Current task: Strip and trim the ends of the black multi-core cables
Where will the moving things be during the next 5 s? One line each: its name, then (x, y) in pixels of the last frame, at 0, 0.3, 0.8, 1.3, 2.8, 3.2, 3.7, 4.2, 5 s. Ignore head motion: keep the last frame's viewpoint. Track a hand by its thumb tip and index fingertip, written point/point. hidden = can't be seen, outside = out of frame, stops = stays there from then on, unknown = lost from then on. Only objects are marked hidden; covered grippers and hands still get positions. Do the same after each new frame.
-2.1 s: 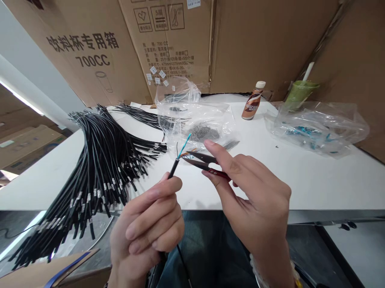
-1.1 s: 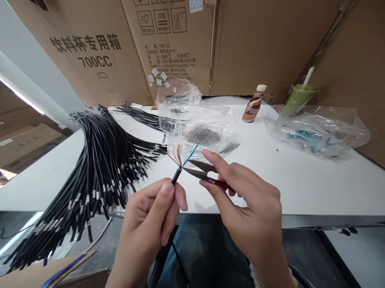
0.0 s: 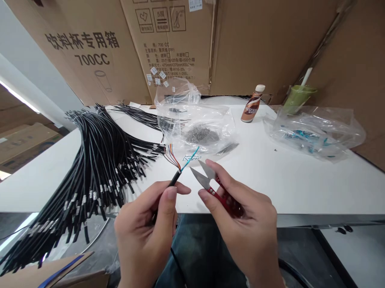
black multi-core cable: (174, 179) (173, 180) (175, 180) (175, 179) (188, 182) (189, 184) (189, 183) (194, 186) (211, 167)
red-handled thread snips: (217, 190) (211, 197) (211, 192) (210, 191) (225, 166) (223, 171) (218, 177) (216, 200) (246, 159)
blue foil strip: (191, 158) (189, 158) (192, 159) (190, 159) (205, 161) (207, 165) (200, 172) (205, 176) hidden
left hand: (173, 186)/(186, 195) (170, 189)/(183, 193) (173, 187)/(187, 190) (172, 188)/(186, 187) (184, 189)/(192, 190) (185, 191)/(191, 191) (182, 190)/(196, 198) (190, 185)/(194, 223) (194, 171)/(212, 171)
right hand: (206, 191)/(204, 164) (192, 204)/(187, 175) (195, 195)/(185, 168) (195, 195)/(184, 178) (198, 173)/(200, 175) (201, 171)/(194, 169) (203, 180)/(204, 185) (206, 193)/(190, 177) (235, 170)/(242, 182)

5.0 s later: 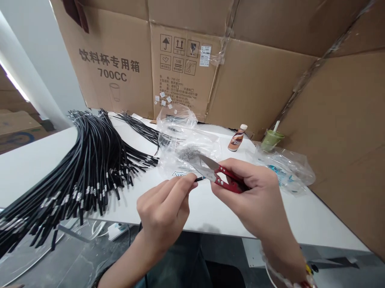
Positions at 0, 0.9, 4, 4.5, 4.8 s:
black multi-core cable: (199, 179) (187, 166) hidden hidden (200, 199)
red-handled thread snips: (221, 176) (208, 154) hidden hidden hidden
left hand: (187, 180)/(199, 183) (189, 168)/(190, 174) unknown
right hand: (214, 183)/(217, 190) (193, 168)/(206, 169) unknown

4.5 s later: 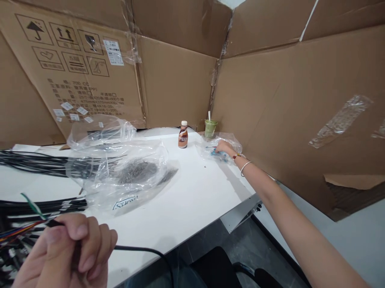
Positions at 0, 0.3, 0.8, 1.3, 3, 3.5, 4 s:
black multi-core cable: hidden (136, 247) (123, 250) outside hidden (108, 258) (69, 260)
red-handled thread snips: hidden hidden (154, 223) (115, 281) outside (122, 214) (171, 166)

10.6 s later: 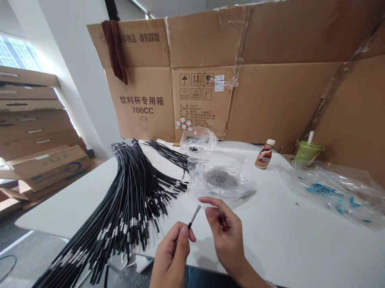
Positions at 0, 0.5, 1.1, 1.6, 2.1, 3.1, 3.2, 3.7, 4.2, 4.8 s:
black multi-core cable: (189, 226) (185, 222) (189, 222) (190, 222) (187, 219) (201, 227) (201, 228) (202, 226) (183, 218) (181, 216)
red-handled thread snips: (220, 218) (206, 245) (209, 216) (214, 213) (206, 224) (210, 205) (209, 205) (224, 201) (224, 193) (221, 224)
left hand: (190, 225)/(192, 245) (184, 223)/(189, 239) (189, 220)/(192, 240) (192, 221)/(189, 241) (192, 218)/(191, 235) (201, 224)/(203, 238) (201, 225)/(203, 243) (205, 226)/(208, 234) (183, 219)/(188, 232) (183, 221)/(185, 230)
right hand: (204, 207)/(195, 203) (205, 229)/(196, 202) (193, 214)/(194, 214) (190, 220)/(196, 225) (189, 220)/(188, 225) (205, 214)/(201, 227) (206, 216)/(203, 229) (203, 211)/(211, 220) (209, 195)/(209, 202) (199, 215)/(202, 222)

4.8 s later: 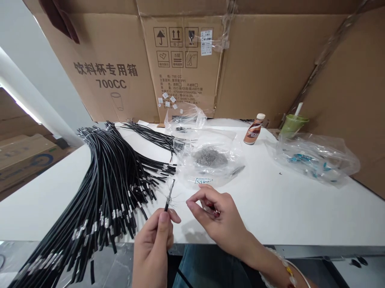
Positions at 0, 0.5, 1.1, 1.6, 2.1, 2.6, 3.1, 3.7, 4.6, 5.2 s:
black multi-core cable: (166, 207) (182, 213) (193, 232) (180, 204) (183, 211) (182, 206) (177, 200) (179, 204) (186, 209) (170, 207)
red-handled thread snips: (212, 210) (195, 177) (190, 183) (219, 177) (198, 200) (201, 197) (206, 190) (198, 196) (198, 204) (223, 184)
left hand: (167, 213)/(173, 219) (179, 213)/(184, 236) (190, 232)/(179, 265) (179, 203)/(179, 227) (184, 211)/(185, 226) (182, 209)/(187, 227) (181, 209)/(180, 224) (182, 210)/(179, 226) (187, 217)/(184, 231) (175, 204)/(175, 213)
right hand: (187, 204)/(190, 210) (184, 186)/(176, 205) (186, 226)/(189, 222) (194, 181)/(193, 177) (183, 200)/(176, 194) (181, 194)/(188, 203) (183, 197)/(184, 182) (182, 194)/(187, 204) (192, 199)/(190, 206) (215, 186)/(217, 190)

